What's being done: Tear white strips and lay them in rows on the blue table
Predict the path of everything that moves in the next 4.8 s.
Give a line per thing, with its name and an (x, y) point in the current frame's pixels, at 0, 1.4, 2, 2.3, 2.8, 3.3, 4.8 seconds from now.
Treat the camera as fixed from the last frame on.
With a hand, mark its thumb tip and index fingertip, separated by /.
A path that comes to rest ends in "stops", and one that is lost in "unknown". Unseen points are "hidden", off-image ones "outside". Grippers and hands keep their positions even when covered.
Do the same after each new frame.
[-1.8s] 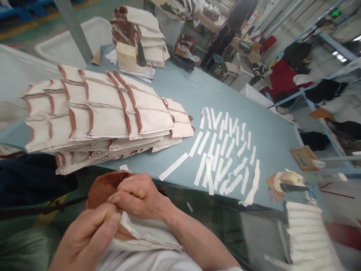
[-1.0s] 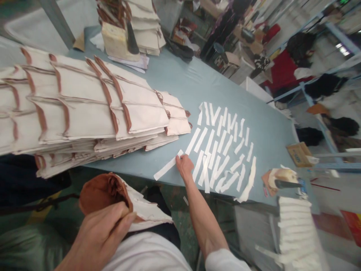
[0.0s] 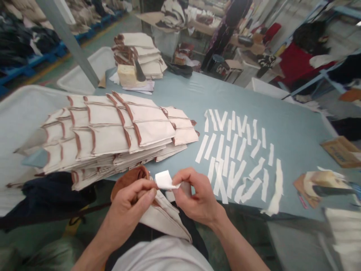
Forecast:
cream fabric pouch with brown lining: (152, 207) (136, 216) (142, 223) (139, 224) (138, 227) (132, 229) (139, 243)
white fabric strip: (165, 181) (140, 200) (141, 202) (143, 200) (142, 207) (135, 208) (126, 201)
left hand: (156, 192)/(157, 194) (134, 195)/(136, 207) (142, 205)/(148, 210) (137, 206)/(144, 213) (134, 209)/(143, 206) (130, 220)/(139, 202) (122, 223)/(127, 233)
right hand: (174, 187)/(173, 186) (160, 192)/(159, 186) (149, 201)/(149, 179) (137, 206)/(143, 197) (138, 204)/(147, 206) (151, 190)/(155, 195) (131, 192)/(139, 194)

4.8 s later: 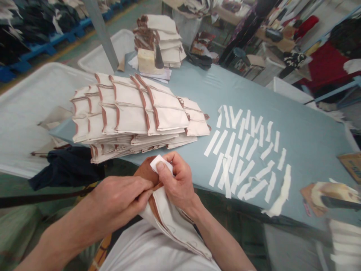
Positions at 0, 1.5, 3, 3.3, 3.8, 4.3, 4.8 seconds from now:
cream fabric pouch with brown lining: (161, 207) (161, 182) (151, 176) (152, 176) (152, 176) (150, 174) (148, 163)
white fabric strip: (161, 165) (190, 155) (167, 171) (168, 170) (167, 170) (166, 169) (159, 171)
left hand: (146, 189)/(149, 198) (158, 172)/(153, 193) (153, 162)/(140, 184) (151, 163)/(139, 184) (152, 162)/(139, 184) (148, 161)/(140, 182) (153, 166)/(155, 177)
right hand: (156, 164)/(160, 168) (194, 143)/(195, 155) (159, 166)/(166, 173) (159, 167)/(166, 172) (159, 168)/(165, 173) (155, 166)/(165, 170) (154, 165)/(161, 170)

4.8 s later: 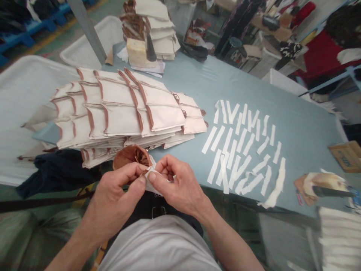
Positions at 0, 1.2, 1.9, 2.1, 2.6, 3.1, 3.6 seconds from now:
cream fabric pouch with brown lining: (141, 172) (151, 183) (151, 194) (152, 195) (150, 195) (154, 199) (152, 204)
white fabric strip: (153, 181) (170, 199) (172, 225) (171, 227) (164, 241) (173, 239) (166, 250)
left hand: (146, 176)/(150, 187) (151, 176)/(159, 188) (149, 187)/(154, 190) (146, 187)/(156, 190) (144, 196)/(160, 199) (146, 199)/(153, 206) (150, 208)/(143, 216)
right hand: (148, 175)/(156, 178) (167, 158)/(169, 160) (157, 194)/(179, 189) (157, 192)/(175, 192) (157, 195)/(166, 196) (171, 201)/(171, 207) (161, 207)/(164, 213)

